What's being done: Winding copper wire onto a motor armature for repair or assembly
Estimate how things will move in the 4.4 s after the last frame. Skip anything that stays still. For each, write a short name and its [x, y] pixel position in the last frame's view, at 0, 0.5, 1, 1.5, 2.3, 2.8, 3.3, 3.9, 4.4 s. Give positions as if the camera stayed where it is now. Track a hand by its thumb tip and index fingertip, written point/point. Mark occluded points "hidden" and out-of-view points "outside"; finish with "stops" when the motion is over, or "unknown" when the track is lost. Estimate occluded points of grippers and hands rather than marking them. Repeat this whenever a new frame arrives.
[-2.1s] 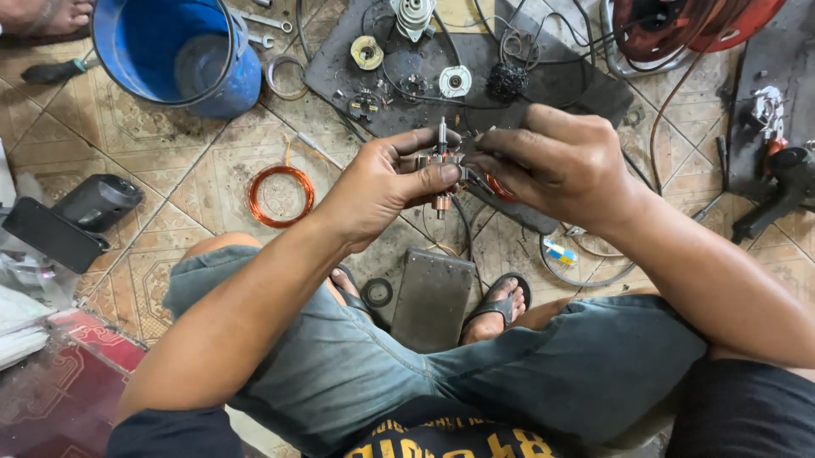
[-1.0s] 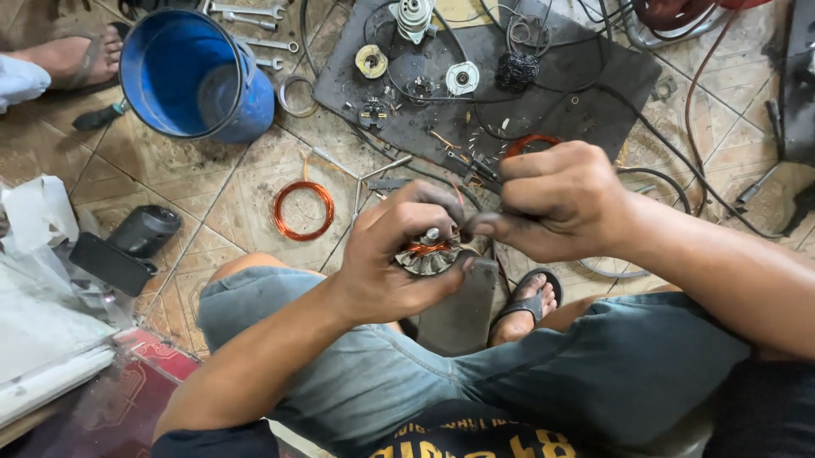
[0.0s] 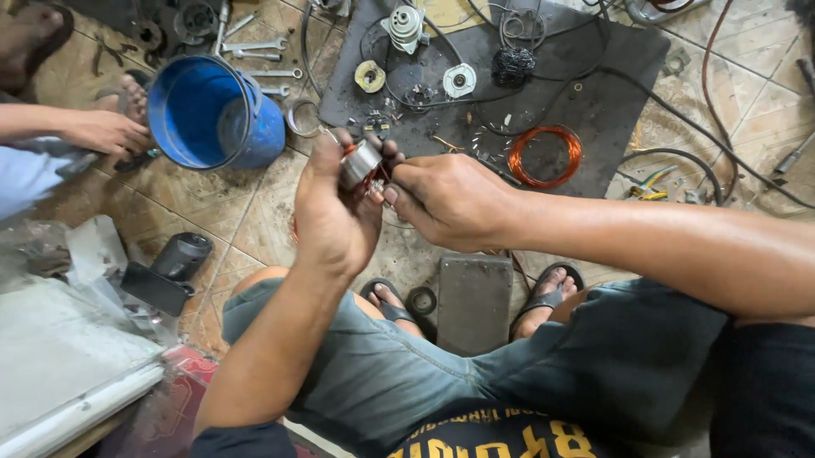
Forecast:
motor armature with copper windings: [360, 164] [387, 159] [390, 182] [413, 194] [397, 247] [357, 197] [389, 158] [403, 185] [410, 204]
thin copper wire strand: [386, 184] [419, 188] [412, 186] [434, 181] [435, 219] [402, 200] [414, 179] [430, 180] [443, 187]
left hand: [327, 142]/[345, 145] [373, 161]/[355, 136] [409, 168]/[381, 144] [435, 229]/[418, 166] [443, 251]/[411, 238] [388, 192]/[349, 173] [370, 163]/[379, 122] [417, 191]/[410, 151] [423, 237]/[433, 179]
right hand: [390, 192]/[413, 203] [418, 199]/[450, 196] [425, 194]/[473, 200] [434, 182]/[468, 181] [442, 216]/[502, 223] [411, 206]/[443, 231] [424, 200]/[429, 190] [449, 185]/[482, 194] [448, 192]/[473, 195]

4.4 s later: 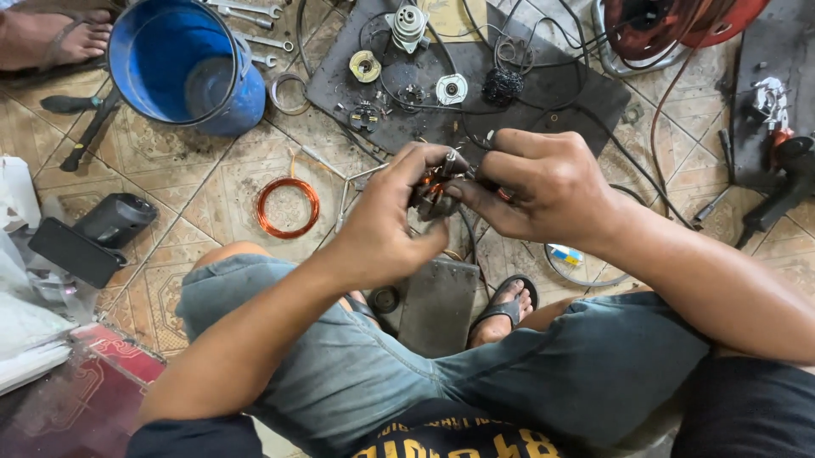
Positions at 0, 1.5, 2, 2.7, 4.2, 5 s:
motor armature with copper windings: [434, 190] [416, 198] [415, 195] [414, 197] [358, 142] [391, 159]
thin copper wire strand: [466, 178] [456, 181] [455, 176] [455, 177] [420, 127] [438, 159]
left hand: [441, 226]/[462, 167] [450, 222]/[440, 197] [447, 217]/[436, 191] [447, 218]/[436, 193] [374, 131]/[354, 111] [418, 167]/[402, 158]
right hand: [470, 184]/[496, 190] [465, 185]/[496, 198] [462, 183]/[486, 198] [462, 185]/[486, 198] [467, 146]/[446, 137] [450, 165]/[440, 167]

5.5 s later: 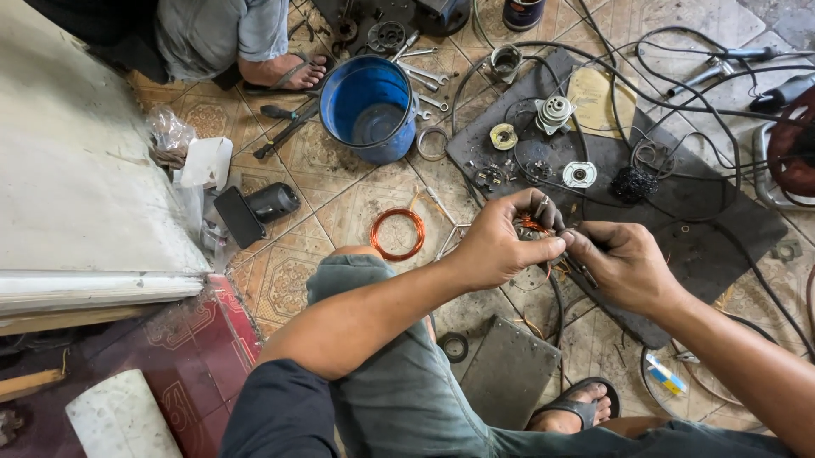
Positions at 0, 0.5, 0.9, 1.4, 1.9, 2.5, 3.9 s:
motor armature with copper windings: [534, 229] [531, 233] [529, 231] [520, 254] [518, 225] [514, 196] [551, 241]
thin copper wire strand: [562, 233] [565, 233] [565, 237] [552, 253] [544, 240] [537, 217] [582, 240]
left hand: [559, 245]/[548, 233] [553, 250]/[550, 233] [551, 249]/[554, 227] [558, 269]/[542, 253] [544, 244]/[517, 230] [494, 180]/[516, 172] [572, 258]/[575, 219]
right hand: [569, 239]/[570, 260] [577, 242]/[606, 274] [576, 241]/[601, 273] [571, 254]/[604, 281] [556, 252]/[579, 295] [537, 233]/[552, 264] [593, 241]/[639, 259]

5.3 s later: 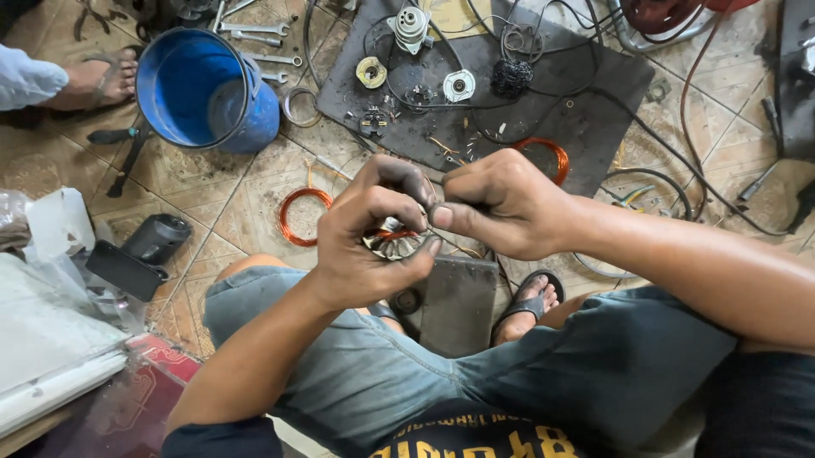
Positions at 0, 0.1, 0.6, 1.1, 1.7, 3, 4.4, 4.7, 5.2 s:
motor armature with copper windings: [393, 234] [383, 230] [361, 167] [391, 138] [404, 175] [414, 232] [385, 146] [406, 157] [418, 185]
thin copper wire strand: [430, 212] [423, 210] [383, 184] [413, 161] [426, 165] [453, 215] [407, 163] [436, 152] [442, 192]
left hand: [444, 235]/[421, 229] [436, 233]/[407, 230] [358, 155]/[336, 149] [369, 146]/[377, 109] [414, 177]/[404, 141] [456, 255]/[431, 222] [357, 153]/[375, 115] [394, 166]/[399, 125] [427, 187]/[427, 155]
right hand: [437, 210]/[476, 233] [431, 210]/[470, 234] [390, 176]/[430, 230] [424, 175]/[441, 199] [442, 186]/[473, 200] [465, 214]/[525, 220] [419, 167]/[443, 208] [440, 200]/[456, 201] [450, 191]/[486, 211]

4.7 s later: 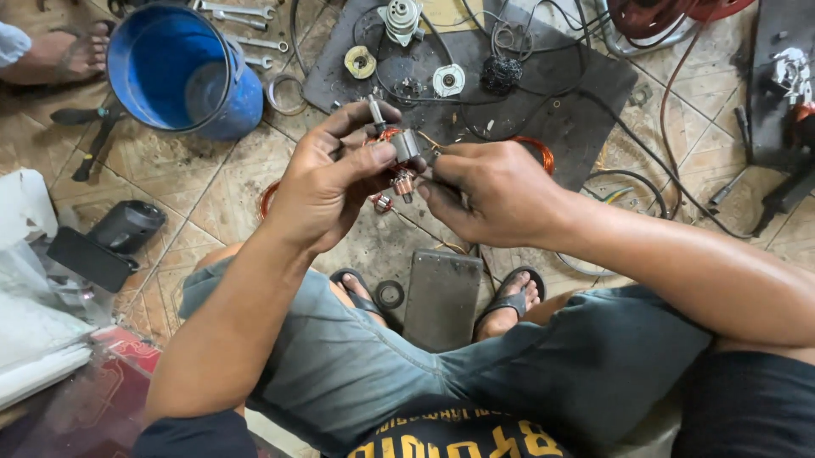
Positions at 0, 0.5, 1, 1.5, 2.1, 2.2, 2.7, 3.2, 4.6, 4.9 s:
motor armature with copper windings: [399, 148] [410, 177] [420, 188] [425, 193] [407, 233] [404, 233] [363, 166] [389, 131] [425, 183] [431, 185]
thin copper wire strand: [429, 144] [435, 185] [450, 182] [449, 186] [447, 215] [441, 214] [392, 187] [416, 150] [452, 184] [458, 186]
left hand: [387, 156]/[393, 114] [419, 180]/[420, 147] [424, 224]/[439, 161] [467, 228]/[441, 170] [451, 250]/[426, 224] [447, 250]/[424, 220] [381, 177]/[335, 145] [363, 118]/[372, 98] [451, 197]/[440, 154] [448, 222]/[446, 161]
right hand: [432, 194]/[448, 195] [443, 184]/[479, 205] [468, 178]/[509, 186] [444, 186]/[484, 198] [455, 212]/[521, 221] [454, 212]/[508, 218] [409, 189]/[444, 229] [423, 157]/[458, 203] [466, 187]/[507, 191] [461, 181]/[509, 187]

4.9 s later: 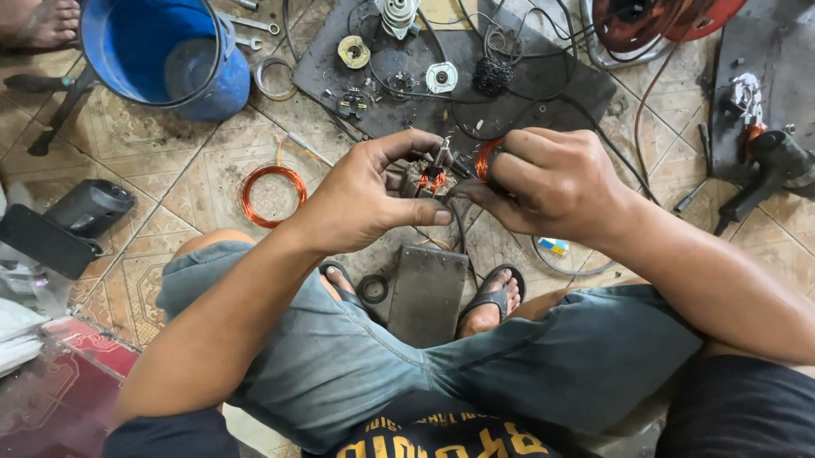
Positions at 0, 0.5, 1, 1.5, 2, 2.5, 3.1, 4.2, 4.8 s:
motor armature with copper windings: [432, 181] [439, 182] [426, 203] [418, 193] [397, 157] [420, 139] [409, 125] [436, 182] [437, 219]
thin copper wire strand: [462, 182] [455, 179] [461, 199] [449, 197] [410, 170] [450, 151] [444, 139] [468, 176] [471, 211]
left hand: [448, 219]/[447, 157] [472, 225]/[462, 160] [473, 201]/[450, 192] [460, 226]/[427, 194] [392, 139]/[377, 126] [414, 161]/[408, 108] [403, 127]/[385, 86] [452, 229]/[452, 159] [470, 234]/[459, 199]
right hand: [467, 177]/[513, 185] [446, 178]/[492, 189] [470, 190]/[528, 221] [470, 198]/[510, 219] [414, 178]/[417, 212] [449, 148]/[442, 186] [458, 173]/[475, 167] [477, 179]/[512, 180] [476, 205]/[534, 221]

